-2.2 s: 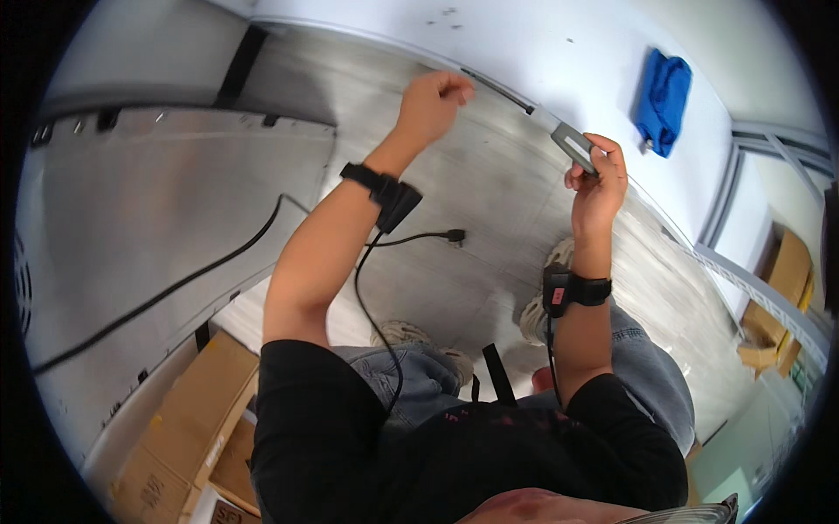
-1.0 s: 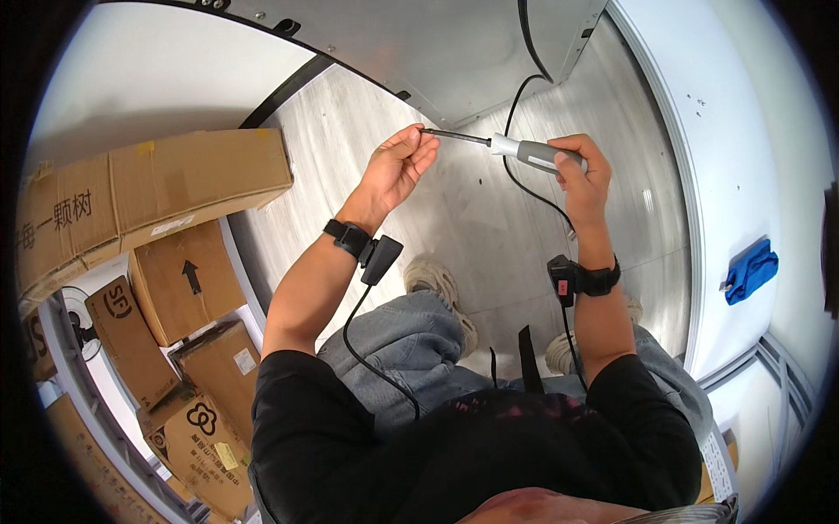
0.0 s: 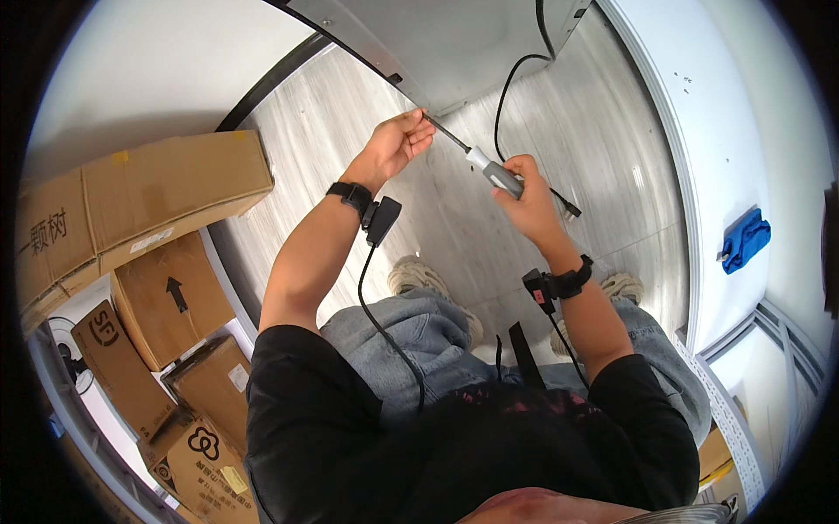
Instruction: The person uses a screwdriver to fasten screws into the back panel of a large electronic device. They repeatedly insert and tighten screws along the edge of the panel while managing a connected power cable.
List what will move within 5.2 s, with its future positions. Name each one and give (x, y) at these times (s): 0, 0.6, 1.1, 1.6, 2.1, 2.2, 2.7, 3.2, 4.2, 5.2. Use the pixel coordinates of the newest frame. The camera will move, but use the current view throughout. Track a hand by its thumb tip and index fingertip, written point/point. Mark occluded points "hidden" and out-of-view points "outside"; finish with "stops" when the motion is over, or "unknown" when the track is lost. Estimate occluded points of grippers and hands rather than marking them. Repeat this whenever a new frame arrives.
gray and white screwdriver: (482, 162) (456, 156) (453, 156) stops
small metal screw: (425, 115) (414, 95) (412, 95) (412, 94) (417, 92) (417, 90) (414, 91) stops
left hand: (415, 112)/(425, 113) (407, 97)/(419, 94) (405, 96)/(417, 93) (406, 96)/(419, 94) (417, 96)/(427, 90) (418, 95)/(429, 90) (413, 99)/(429, 92) (416, 95)/(426, 92) stops
right hand: (495, 186)/(509, 167) (462, 186)/(474, 173) (460, 183)/(470, 172) (453, 184)/(474, 167) (452, 171)/(462, 174) (450, 172)/(458, 177) (454, 159)/(451, 173) (446, 159)/(452, 169) (449, 153)/(450, 164) (446, 160)/(449, 160)

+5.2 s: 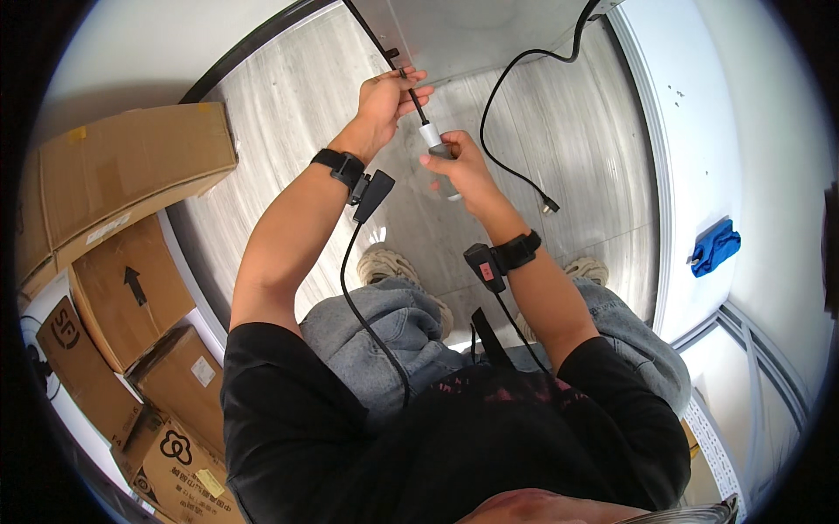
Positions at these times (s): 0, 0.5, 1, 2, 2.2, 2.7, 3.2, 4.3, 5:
gray and white screwdriver: (433, 139) (443, 146) (577, 157) (666, 173) (661, 164) (537, 161) (487, 156) (440, 151) (435, 145)
small metal screw: hidden hidden hidden hidden hidden hidden (429, 105) (409, 100) (407, 93)
left hand: (408, 80)/(414, 71) (403, 89)/(412, 72) (540, 120)/(543, 118) (659, 103)/(658, 99) (639, 103)/(637, 101) (484, 127)/(492, 120) (419, 101)/(428, 102) (404, 93)/(411, 91) (404, 89)/(409, 88)
right hand: (432, 146)/(433, 145) (449, 157)/(442, 155) (580, 175)/(580, 160) (662, 182)/(664, 178) (657, 174)/(660, 168) (547, 175)/(546, 163) (496, 170)/(498, 162) (444, 164)/(450, 155) (438, 157)/(442, 157)

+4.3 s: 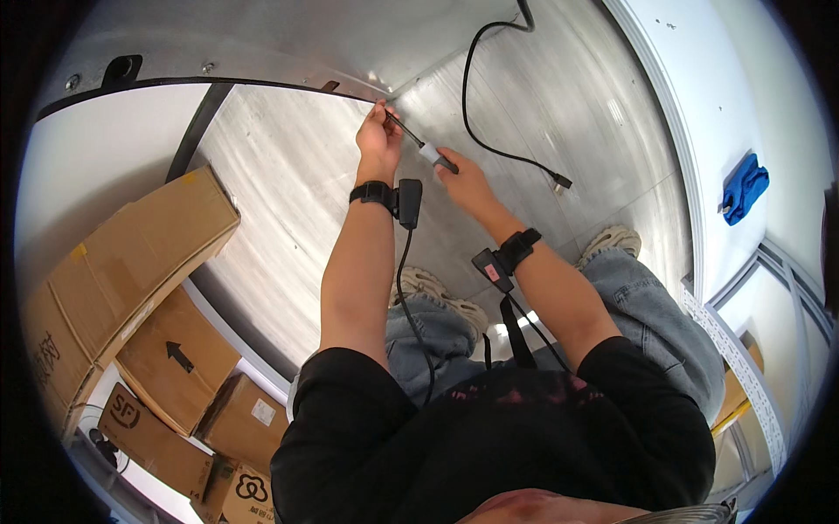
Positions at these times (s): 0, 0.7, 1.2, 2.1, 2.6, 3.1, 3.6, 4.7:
gray and white screwdriver: (431, 155) (423, 151) (421, 153) (418, 153) stops
right hand: (438, 167)/(443, 155) (429, 164)/(434, 161) (430, 162)/(434, 166) (428, 161)/(431, 169) (432, 152)/(430, 164) (434, 155)/(426, 171) (430, 155)/(428, 170) (420, 161)/(426, 165)

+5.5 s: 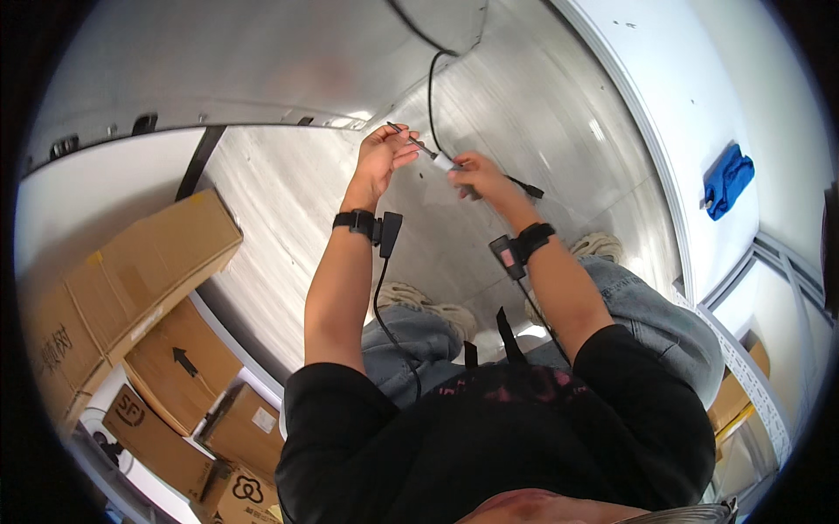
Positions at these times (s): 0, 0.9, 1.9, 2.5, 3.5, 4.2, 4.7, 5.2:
gray and white screwdriver: (444, 162) (617, 70) (628, 122) (512, 127) (474, 157) (496, 138) (480, 127) (478, 118)
small metal screw: hidden hidden (595, 41) (449, 75) (425, 119) (455, 88) (444, 80) (442, 75)
left hand: (404, 134)/(407, 129) (575, 19)/(572, 19) (592, 21)/(594, 29) (445, 66)/(452, 73) (425, 111)/(428, 117) (454, 80)/(457, 85) (440, 75)/(443, 76) (439, 74)/(440, 74)
right hand: (452, 172)/(454, 170) (625, 82)/(629, 87) (629, 135)/(631, 137) (521, 137)/(526, 139) (479, 168)/(489, 165) (498, 149)/(509, 145) (485, 139)/(493, 135) (484, 133)/(493, 128)

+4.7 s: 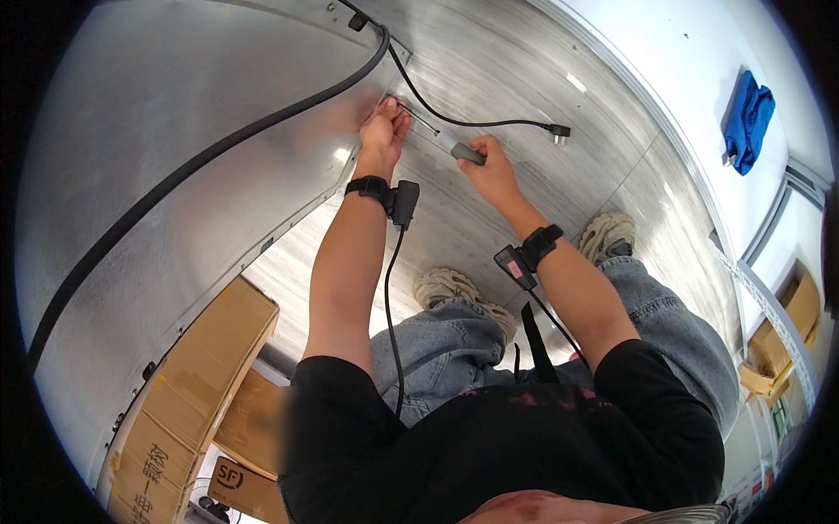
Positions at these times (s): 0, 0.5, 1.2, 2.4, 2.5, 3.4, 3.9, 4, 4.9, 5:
right hand: (460, 158)/(469, 147) (457, 152)/(466, 140) (466, 144)/(478, 137) (470, 144)/(479, 145) (468, 151)/(479, 149) (475, 138)/(476, 150) (464, 141)/(474, 150) (461, 141)/(471, 151) (484, 148)/(481, 164) (490, 153)/(488, 167)

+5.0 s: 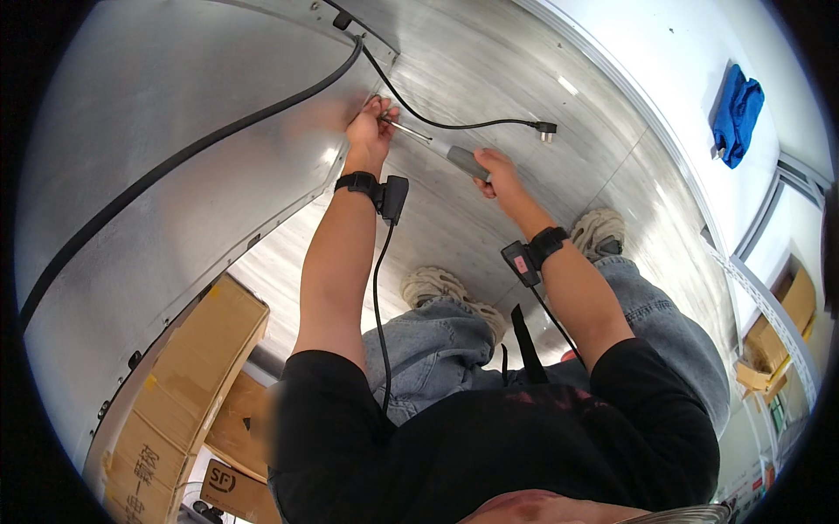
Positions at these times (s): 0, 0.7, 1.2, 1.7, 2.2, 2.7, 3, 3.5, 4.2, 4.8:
gray and white screwdriver: (444, 149) (586, 98) (611, 125) (564, 120) (453, 132) (444, 144) (433, 172) (427, 191) (418, 183) (407, 185)
small metal screw: hidden hidden hidden (493, 19) (349, 112) (363, 136) (375, 167) (370, 170) (362, 158) (351, 152)
left hand: (376, 103)/(382, 99) (512, 5)/(509, 2) outside (484, 12)/(494, 19) (338, 114)/(350, 109) (352, 136)/(363, 135) (366, 168)/(374, 165) (364, 168)/(371, 167) (355, 156)/(364, 154) (352, 154)/(359, 153)
right hand: (478, 150)/(476, 164) (608, 124)/(591, 137) (629, 155)/(618, 163) (593, 141)/(588, 150) (486, 134)/(493, 142) (472, 147)/(485, 145) (453, 179)/(467, 164) (440, 200)/(452, 196) (435, 189)/(444, 184) (424, 197)/(433, 193)

